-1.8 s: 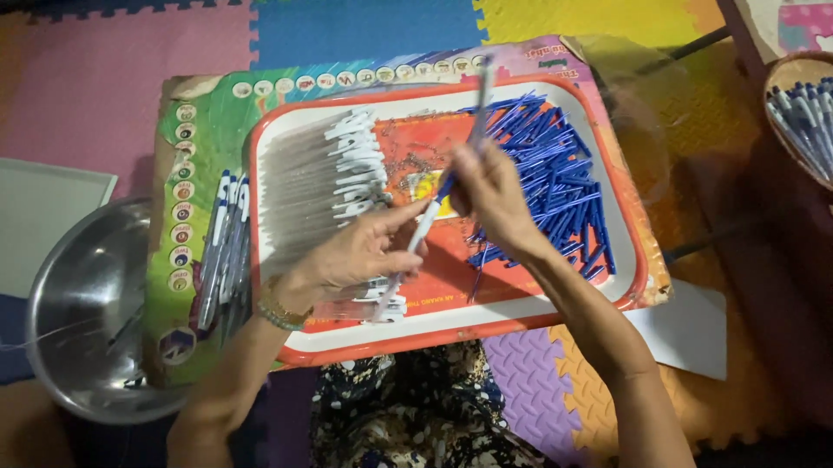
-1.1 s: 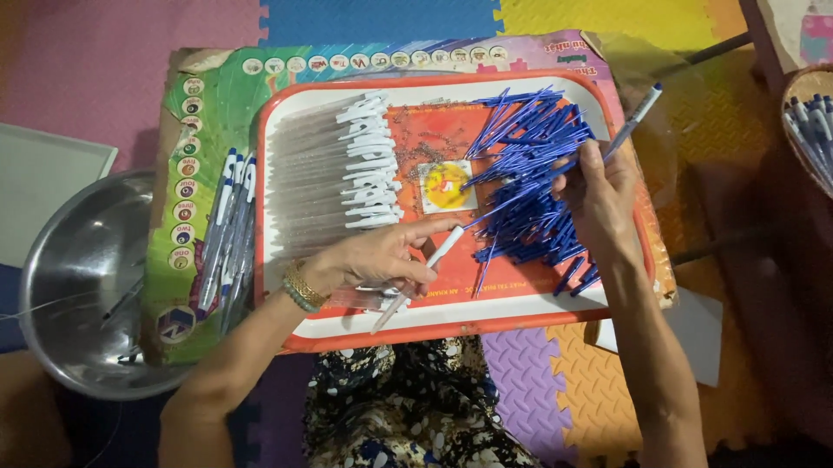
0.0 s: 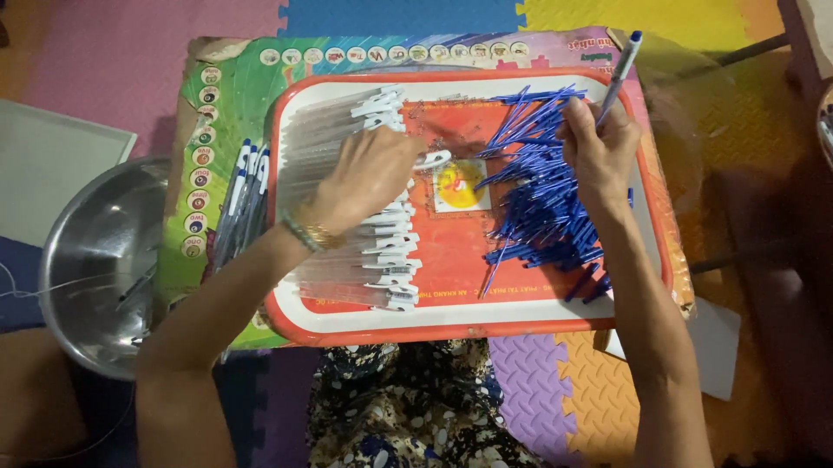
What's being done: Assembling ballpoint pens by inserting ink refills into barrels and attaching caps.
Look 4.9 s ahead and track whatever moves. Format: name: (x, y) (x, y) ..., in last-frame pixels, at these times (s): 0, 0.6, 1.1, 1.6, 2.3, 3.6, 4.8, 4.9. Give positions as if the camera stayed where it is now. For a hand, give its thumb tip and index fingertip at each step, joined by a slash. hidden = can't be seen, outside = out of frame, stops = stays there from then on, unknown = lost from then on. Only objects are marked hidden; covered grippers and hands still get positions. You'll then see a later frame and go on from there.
blue and white ballpoint pen: (614, 85) (578, 105) (625, 75) (624, 84) (616, 84) (619, 85) (642, 95) (622, 101)
clear pen with white clip: (397, 169) (402, 151) (387, 145) (384, 153) (328, 273) hidden hidden hidden
clear pen with white clip: hidden hidden hidden hidden hidden (227, 218) (166, 138) (210, 137)
left hand: (402, 171)/(413, 169) (412, 145)/(407, 150) (395, 147)/(404, 137) (382, 158)/(402, 143) (335, 289)/(343, 263) (240, 212)/(228, 220) (196, 178)/(205, 168) (232, 168)/(241, 168)
right hand: (573, 98)/(568, 119) (557, 118)/(541, 130) (591, 93)/(577, 111) (595, 100)/(585, 126) (604, 101)/(599, 84) (600, 96)/(589, 100) (641, 86)/(596, 95) (615, 108)/(561, 91)

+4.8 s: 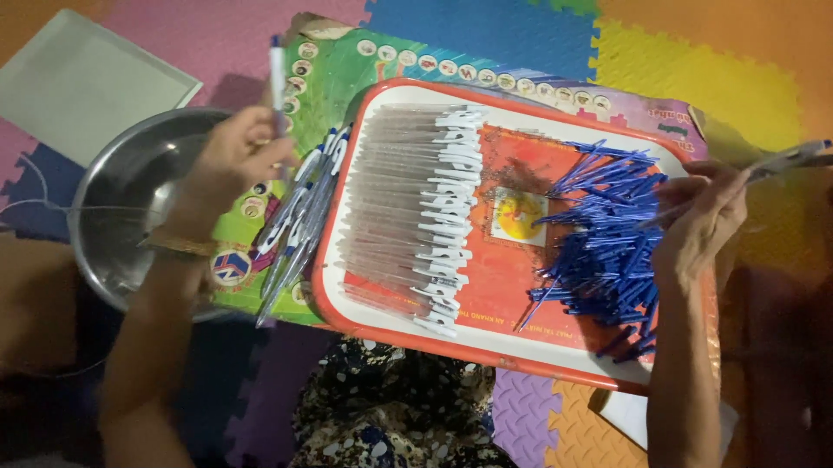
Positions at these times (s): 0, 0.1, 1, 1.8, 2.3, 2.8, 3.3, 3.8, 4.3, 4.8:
blue and white ballpoint pen: (735, 182) (727, 184) (588, 206) (571, 226) (633, 162) (688, 143) (701, 216) (601, 176) (622, 162) (635, 163)
clear pen with white clip: (279, 104) (323, 114) (466, 196) (467, 201) (490, 209) (487, 267) (501, 216) (521, 143) (423, 117) (418, 114)
left hand: (295, 148)/(301, 140) (334, 148)/(338, 150) (474, 205)/(483, 180) (484, 208)/(486, 191) (500, 217)/(509, 197) (502, 277)/(541, 216) (507, 223)/(524, 203) (534, 168)/(530, 161) (408, 141)/(423, 145) (435, 151)/(438, 155)
right hand: (740, 174)/(685, 169) (724, 190)/(662, 158) (511, 188)/(523, 183) (493, 191)/(502, 195) (583, 163)/(566, 139) (660, 140)/(622, 174) (669, 222)/(655, 217) (560, 187)/(555, 196) (602, 176)/(601, 188) (624, 168)/(635, 193)

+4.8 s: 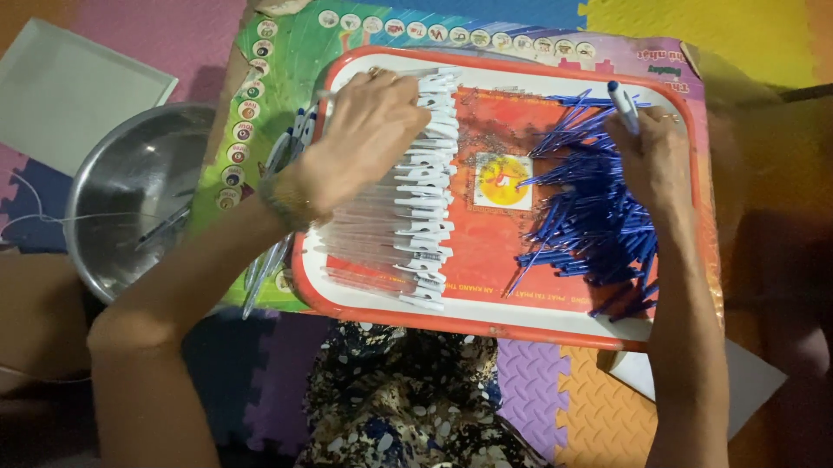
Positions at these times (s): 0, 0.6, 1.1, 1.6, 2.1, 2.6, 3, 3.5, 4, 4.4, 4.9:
blue and white ballpoint pen: (625, 110) (647, 110) (658, 111) (653, 112) (645, 119) (649, 115) (714, 125) (606, 163) (596, 164) (586, 168) (549, 222)
clear pen with white clip: (384, 82) (377, 292) (372, 287) hidden hidden hidden hidden hidden hidden hidden hidden
clear pen with white clip: hidden hidden hidden hidden (264, 180) (264, 175) (326, 138) (458, 157) (468, 173) stops
left hand: (406, 119)/(411, 124) (392, 305)/(400, 287) (352, 285)/(393, 275) (272, 177)/(257, 178) (279, 184)/(264, 165) (283, 186)/(271, 164) (336, 163)/(336, 112) (464, 160)/(480, 137) (475, 171)/(498, 160) (479, 178)/(498, 155) (482, 182)/(494, 151)
right hand: (613, 118)/(627, 144) (631, 123)/(618, 110) (633, 121)/(620, 113) (630, 119)/(623, 114) (619, 122)/(609, 114) (621, 118)/(606, 115) (680, 113)/(611, 130) (531, 148)/(539, 145) (529, 142)/(536, 148) (514, 150)/(522, 155) (495, 175)/(495, 176)

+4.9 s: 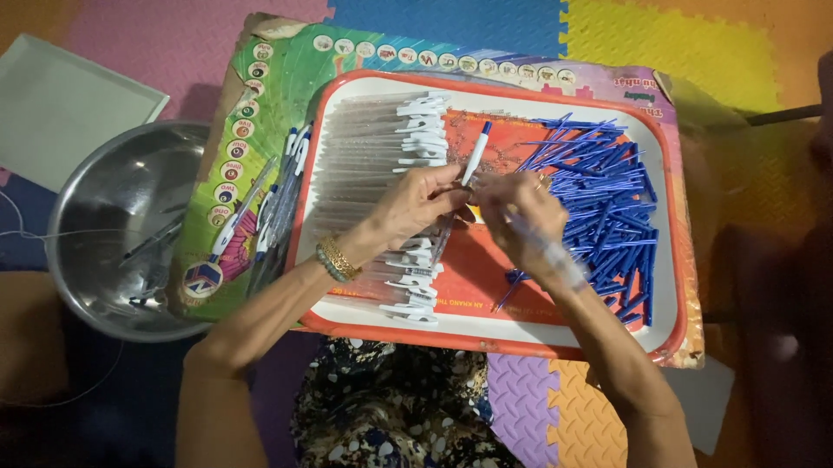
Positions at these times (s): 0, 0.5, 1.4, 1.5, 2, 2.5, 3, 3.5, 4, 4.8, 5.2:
blue and white ballpoint pen: (536, 241) (575, 129) (652, 143) (611, 122) (591, 119) (557, 138) (584, 126) (605, 114) (641, 112) (546, 188) (605, 164)
clear pen with white clip: (461, 192) (467, 217) (469, 161) (484, 143) (457, 104) (389, 158) (364, 292) stops
clear pen with white clip: (241, 211) (241, 211) (241, 211) (241, 211) (241, 211) (241, 211) (241, 211) (235, 207) (226, 185) (410, 155) (459, 245)
left hand: (472, 202)/(483, 173) (482, 220)/(500, 188) (477, 162)/(494, 164) (495, 150)/(488, 152) (458, 88)/(443, 112) (400, 168)/(388, 116) (363, 287)/(349, 256) (237, 220)/(233, 213) (219, 185)/(224, 184) (447, 174)/(435, 157) (443, 240)/(457, 223)
right hand: (484, 195)/(485, 196) (522, 153)/(507, 156) (613, 165)/(595, 151) (566, 142)/(547, 144) (545, 147)/(549, 162) (550, 145)/(561, 146) (570, 134)/(572, 144) (603, 131)/(609, 116) (609, 129)/(650, 69) (473, 198)/(459, 189) (519, 194)/(509, 205)

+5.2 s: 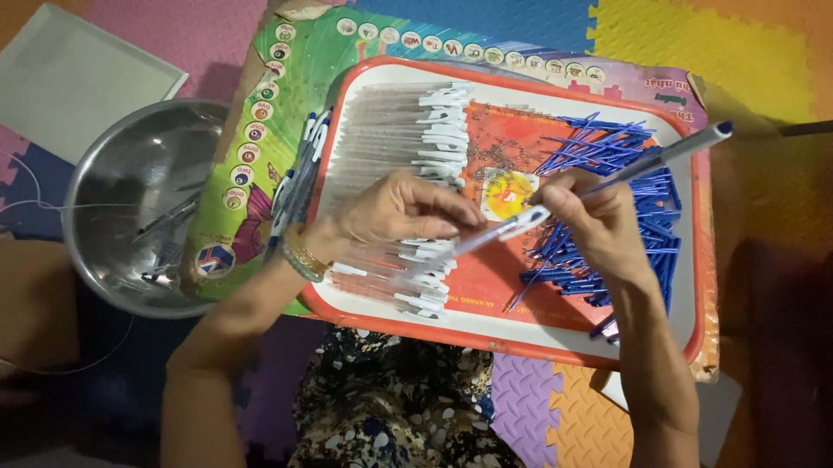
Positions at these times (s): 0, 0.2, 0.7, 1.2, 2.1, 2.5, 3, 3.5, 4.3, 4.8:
blue and white ballpoint pen: (638, 166) (614, 180) (614, 189) (599, 198) (506, 278) (631, 158) (656, 117) (663, 178) (665, 104) (646, 109)
clear pen with white clip: (479, 241) (470, 247) (468, 195) (473, 202) (469, 198) (474, 210) (463, 257) (450, 250) (464, 141) (458, 139)
blue ink refill: hidden hidden hidden hidden hidden hidden (554, 179) (537, 174) hidden hidden
left hand: (464, 235)/(479, 218) (473, 276)/(490, 245) (477, 215)/(489, 193) (482, 223)/(493, 177) (489, 212)/(487, 188) (484, 228)/(498, 196) (479, 265)/(510, 197) (467, 258)/(502, 194) (469, 131)/(466, 141) (467, 139)/(462, 134)
right hand: (544, 192)/(532, 203) (527, 199)/(524, 212) (523, 190)/(534, 183) (508, 187)/(525, 185) (472, 212)/(474, 222) (557, 163)/(539, 138) (635, 124)/(612, 146) (639, 204)/(630, 202) (622, 125)/(610, 141) (609, 129)/(598, 142)

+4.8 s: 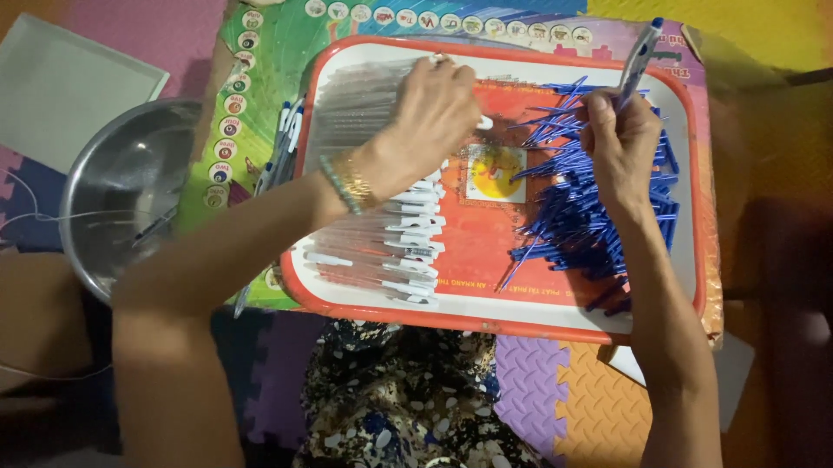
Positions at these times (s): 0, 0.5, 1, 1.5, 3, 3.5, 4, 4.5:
blue and white ballpoint pen: (635, 68) (640, 65) (694, 67) (694, 62) (597, 116) (579, 138) (573, 144) (573, 150)
clear pen with white clip: (440, 117) (368, 250) (365, 259) hidden hidden hidden hidden hidden
clear pen with white clip: hidden hidden hidden hidden (435, 180) (446, 173) stops
left hand: (450, 117)/(443, 111) (385, 277)/(401, 258) (380, 282)/(390, 259) (271, 176)/(253, 169) (447, 192)/(459, 163) (457, 194)/(464, 149) (467, 183)/(468, 149) (476, 180)/(473, 150)
right hand: (596, 93)/(586, 109) (601, 90)/(587, 105) (659, 76)/(648, 85) (667, 77)/(675, 92) (612, 99)/(537, 111) (500, 144)/(509, 141) (490, 147)/(502, 143) (495, 146)/(503, 144)

